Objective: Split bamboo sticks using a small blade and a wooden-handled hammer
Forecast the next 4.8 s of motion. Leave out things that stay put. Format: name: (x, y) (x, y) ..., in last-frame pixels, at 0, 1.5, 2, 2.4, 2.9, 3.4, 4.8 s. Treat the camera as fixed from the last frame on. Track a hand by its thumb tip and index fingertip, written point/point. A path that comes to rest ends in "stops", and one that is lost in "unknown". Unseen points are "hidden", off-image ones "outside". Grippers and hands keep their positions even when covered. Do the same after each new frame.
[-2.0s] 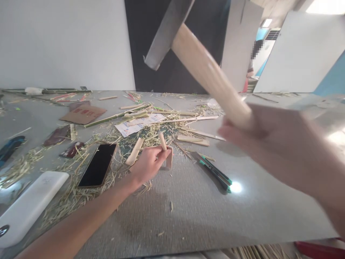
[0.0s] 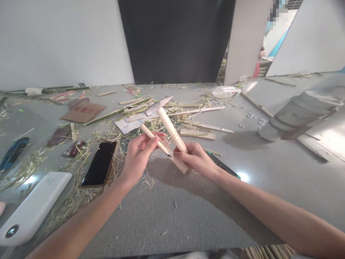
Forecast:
wooden-handled hammer: (169, 126) (199, 116) (190, 119) (186, 123) (189, 125) (187, 121) (191, 119)
small blade with wooden handle: (155, 140) (149, 137) (151, 139) (150, 139) (147, 138) (144, 136) (152, 141)
short flat bamboo strip: (176, 159) (175, 147) (175, 150) (174, 150) (173, 150) (174, 150) (178, 147)
left hand: (158, 137)/(163, 139) (152, 136)/(146, 134) (152, 136)/(154, 138) (152, 136)/(153, 137) (147, 133)/(149, 136) (148, 134)/(151, 135) (157, 138)/(154, 140)
right hand: (174, 155)/(180, 161) (179, 155)/(186, 156) (177, 157)/(184, 158) (176, 157)/(181, 159) (176, 158)/(180, 161) (176, 155)/(182, 158) (179, 153)/(184, 157)

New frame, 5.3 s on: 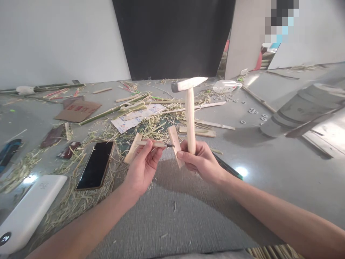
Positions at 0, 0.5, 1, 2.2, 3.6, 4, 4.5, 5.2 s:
wooden-handled hammer: (190, 115) (200, 113) (194, 114) (188, 119) (209, 130) (208, 149) stops
small blade with wooden handle: (154, 144) (153, 146) (160, 149) (162, 154) (167, 148) (170, 148) stops
short flat bamboo strip: (176, 147) (181, 148) (182, 148) (180, 149) (183, 138) stops
left hand: (153, 140)/(153, 143) (154, 150)/(160, 146) (162, 155)/(165, 156) (165, 157)/(161, 164) (168, 151)/(168, 151) (169, 151)/(170, 149) stops
right hand: (177, 153)/(183, 157) (182, 153)/(191, 157) (182, 149)/(185, 157) (180, 149)/(189, 158) (229, 153)/(240, 164) (242, 174)/(235, 167) (238, 173)/(236, 172) (236, 171)/(233, 169)

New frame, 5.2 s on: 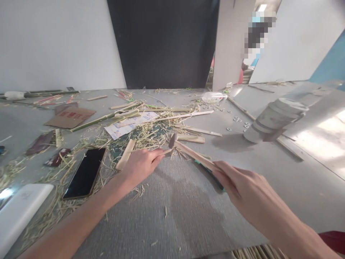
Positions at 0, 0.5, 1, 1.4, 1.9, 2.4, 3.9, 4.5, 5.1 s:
wooden-handled hammer: (195, 155) (201, 144) (194, 155) (194, 156) (197, 151) (202, 143) (194, 158) (197, 152) (199, 148)
right hand: (218, 173)/(217, 172) (225, 170)/(224, 169) (217, 173)/(217, 172) (218, 174)/(222, 176) (220, 171)/(223, 174) (224, 171)/(228, 176) (213, 173)/(222, 181) (217, 171)/(228, 181) (222, 172)/(231, 182)

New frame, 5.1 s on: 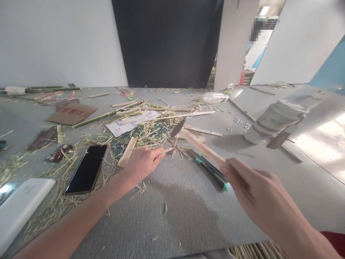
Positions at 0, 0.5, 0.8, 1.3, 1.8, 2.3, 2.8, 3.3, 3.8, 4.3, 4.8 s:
wooden-handled hammer: (201, 146) (198, 155) (206, 144) (202, 151) (228, 134) (210, 143) (211, 142) (203, 150) (195, 161) (201, 149) (206, 145)
right hand: (223, 170)/(232, 179) (220, 172)/(229, 181) (231, 170)/(239, 181) (221, 175)/(227, 181) (233, 171)/(236, 178) (232, 172)/(231, 174) (226, 172)/(228, 176) (220, 174)/(223, 179) (213, 176)/(221, 184) (219, 173)/(223, 179) (221, 174)/(227, 182)

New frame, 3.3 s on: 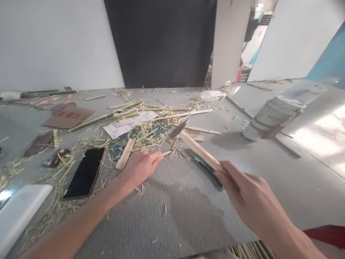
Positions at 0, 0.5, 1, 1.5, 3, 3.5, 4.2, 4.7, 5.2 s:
wooden-handled hammer: (200, 150) (193, 161) (198, 149) (203, 144) (180, 119) (180, 124) (191, 111) (213, 110) (203, 118)
small blade with wooden handle: (162, 155) (161, 156) (161, 155) (161, 156) (154, 157) (162, 155) (162, 158) (160, 157) (157, 156)
short flat bamboo strip: (175, 144) (175, 144) (175, 144) (175, 144) (175, 144) (175, 144) (175, 144) (181, 147) (177, 149)
left hand: (161, 158)/(158, 160) (161, 158)/(159, 158) (161, 158)/(158, 160) (160, 158)/(156, 162) (158, 166)/(161, 162) (157, 167)/(171, 159) (159, 163)/(158, 168) (173, 155)/(173, 153) (170, 144)/(171, 148)
right hand: (218, 174)/(221, 178) (211, 176)/(219, 184) (217, 173)/(221, 178) (219, 174)/(225, 182) (175, 151)/(176, 153) (176, 154)/(177, 155) (185, 143)/(184, 145) (199, 129)/(202, 134) (192, 134)/(195, 139)

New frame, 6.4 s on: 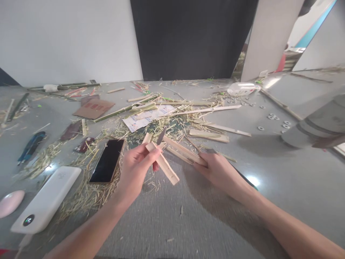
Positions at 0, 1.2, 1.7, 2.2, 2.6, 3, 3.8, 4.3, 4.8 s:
small blade with wooden handle: (180, 155) (180, 155) (180, 155) (180, 155) (180, 156) (190, 141) (224, 150) (209, 147) (193, 148)
short flat bamboo strip: (163, 163) (169, 167) (170, 168) (172, 169) (172, 170) (172, 164) (185, 178) (171, 150) (170, 160)
left hand: (158, 149)/(161, 156) (173, 168)/(175, 169) (181, 174)/(173, 172) (181, 174)/(175, 174) (182, 174)/(179, 174) (162, 155)/(165, 157) (179, 180)/(182, 177) (164, 161)/(168, 153) (164, 167)/(167, 173)
right hand: (199, 165)/(208, 170) (207, 158)/(201, 155) (206, 158)/(198, 157) (186, 165)/(187, 163) (193, 159)/(190, 162) (198, 154)/(197, 158) (202, 162)/(203, 164) (206, 152)/(202, 150) (196, 161)/(197, 158)

